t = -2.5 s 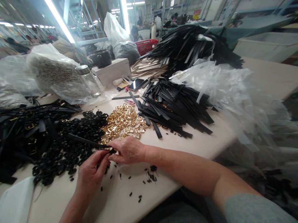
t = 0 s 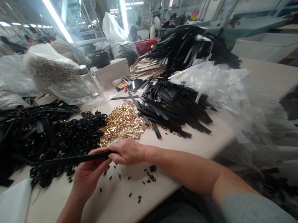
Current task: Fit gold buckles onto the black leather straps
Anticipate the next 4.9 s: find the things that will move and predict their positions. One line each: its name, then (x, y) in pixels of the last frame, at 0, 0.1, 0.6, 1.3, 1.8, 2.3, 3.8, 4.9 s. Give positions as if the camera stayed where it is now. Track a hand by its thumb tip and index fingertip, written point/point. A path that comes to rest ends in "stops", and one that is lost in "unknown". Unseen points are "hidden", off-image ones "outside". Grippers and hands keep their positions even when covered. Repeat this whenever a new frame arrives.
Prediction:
black leather strap: (84, 158) (83, 159) (84, 161) (86, 163) (87, 164) stops
right hand: (108, 157)/(100, 151) (107, 157)/(105, 152) (108, 157)/(108, 152) (109, 156)/(109, 151) (110, 155)/(111, 152) stops

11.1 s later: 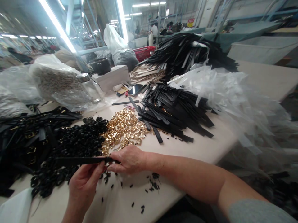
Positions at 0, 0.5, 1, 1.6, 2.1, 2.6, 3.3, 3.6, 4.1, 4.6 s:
black leather strap: (92, 160) (97, 155) (106, 149) (105, 147) (105, 148) (105, 148) (100, 159) (99, 169) (89, 180) (93, 174)
left hand: (104, 164)/(102, 160) (103, 166)/(97, 161) (120, 170)/(119, 167) (109, 166)/(109, 164) (108, 164)/(108, 160) (108, 160)/(109, 159) (106, 160)/(105, 152) (103, 164)/(105, 163) (107, 170)/(110, 167) (105, 169)/(107, 165)
right hand: (108, 170)/(112, 162) (110, 165)/(113, 169) (111, 159)/(117, 163) (105, 163)/(110, 166) (110, 164)/(112, 166) (113, 164)/(113, 168) (114, 166)/(113, 168) (114, 173)/(103, 168) (115, 174)/(113, 175) (116, 173)/(116, 179)

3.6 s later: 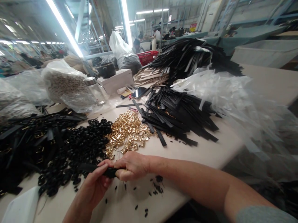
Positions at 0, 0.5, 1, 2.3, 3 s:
black leather strap: (103, 170) (93, 180) (98, 175) (96, 165) (96, 159)
left hand: (108, 165)/(109, 165) (112, 171)/(114, 169) (109, 171)/(111, 167) (110, 164)/(113, 161) (110, 160)/(115, 156)
right hand: (118, 174)/(107, 170) (118, 176)/(116, 177) (120, 174)/(120, 181) (118, 167)/(102, 162) (111, 166)/(109, 163)

